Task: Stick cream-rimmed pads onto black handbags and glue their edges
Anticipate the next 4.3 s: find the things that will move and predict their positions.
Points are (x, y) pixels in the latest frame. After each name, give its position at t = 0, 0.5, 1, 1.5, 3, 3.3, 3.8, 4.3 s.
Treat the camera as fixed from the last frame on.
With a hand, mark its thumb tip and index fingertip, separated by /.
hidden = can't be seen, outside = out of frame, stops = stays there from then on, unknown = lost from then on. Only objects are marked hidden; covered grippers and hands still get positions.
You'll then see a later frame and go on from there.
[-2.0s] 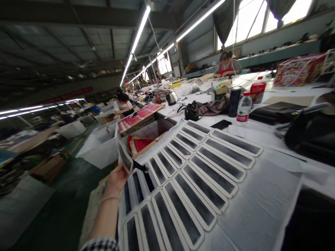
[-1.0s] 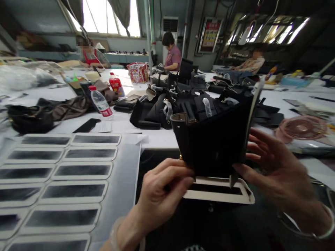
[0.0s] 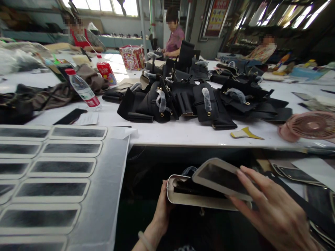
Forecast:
cream-rimmed pad with black lining: (222, 179) (203, 192) (204, 191) (208, 191) (211, 195) (211, 195) (212, 193) (211, 192)
black handbag with plastic-wrapped handle: (205, 206) (201, 213) (200, 211) hidden (206, 206) (205, 207) (207, 181) (207, 179)
right hand: (237, 192)/(240, 174) (220, 201)/(200, 181) (208, 202)/(196, 184) (201, 192)/(183, 181) (184, 172)/(181, 175) (180, 176)/(179, 180) (187, 190)/(179, 189) (183, 193)/(174, 186)

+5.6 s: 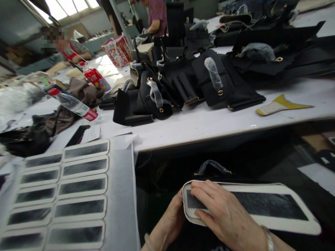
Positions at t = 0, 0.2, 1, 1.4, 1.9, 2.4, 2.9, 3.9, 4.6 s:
cream-rimmed pad with black lining: (247, 207) (247, 207) (253, 207) (251, 202) (252, 207) (232, 199) (241, 195) (236, 198) (259, 213)
black handbag with plastic-wrapped handle: (233, 183) (234, 182) (235, 181) (235, 179) (242, 186) (228, 180) (237, 180) (234, 178) (272, 233)
left hand: (181, 192)/(193, 187) (183, 193)/(194, 188) (190, 195)/(193, 185) (192, 191)/(191, 178) (189, 195)/(189, 180) unknown
right hand: (203, 208)/(190, 198) (203, 208)/(188, 195) (207, 205)/(190, 191) (207, 195)/(193, 187) (202, 210)/(189, 198) (300, 190)/(282, 194) (285, 188)/(256, 187) (275, 181)/(256, 188) (312, 212)/(297, 202)

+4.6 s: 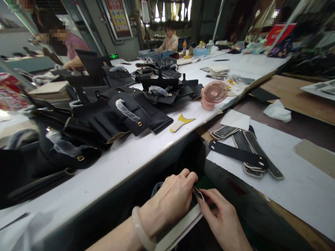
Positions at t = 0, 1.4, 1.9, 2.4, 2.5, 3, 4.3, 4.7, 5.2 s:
cream-rimmed pad with black lining: (173, 227) (170, 215) (170, 217) (171, 214) (171, 214) (174, 214) (173, 218) (167, 220) (169, 218)
black handbag with plastic-wrapped handle: (181, 241) (187, 230) (189, 232) (191, 229) (191, 228) (194, 230) (160, 206) (166, 195) (163, 197)
left hand: (188, 187)/(194, 188) (190, 186)/(198, 190) (187, 192)/(197, 188) (187, 191)/(195, 188) (187, 189)/(195, 188) (191, 190)/(195, 188) (186, 190)/(194, 188) (160, 203)/(172, 181) (155, 218)/(158, 199)
right hand: (199, 199)/(196, 194) (197, 195)/(191, 196) (198, 193)/(192, 198) (199, 192)/(192, 191) (199, 192)/(193, 192) (200, 195)/(193, 190) (192, 194)/(202, 203) (187, 195)/(195, 204) (195, 176)/(186, 189)

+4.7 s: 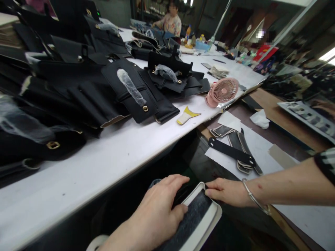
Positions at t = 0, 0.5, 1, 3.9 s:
black handbag with plastic-wrapped handle: (181, 195) (179, 198) (179, 198) (170, 205)
left hand: (182, 207)/(191, 180) (177, 225)/(178, 202) (177, 225)/(182, 212) (144, 212)/(146, 209)
right hand: (203, 195)/(209, 202) (210, 174)/(196, 186) (210, 192)/(195, 181) (153, 194)/(163, 197)

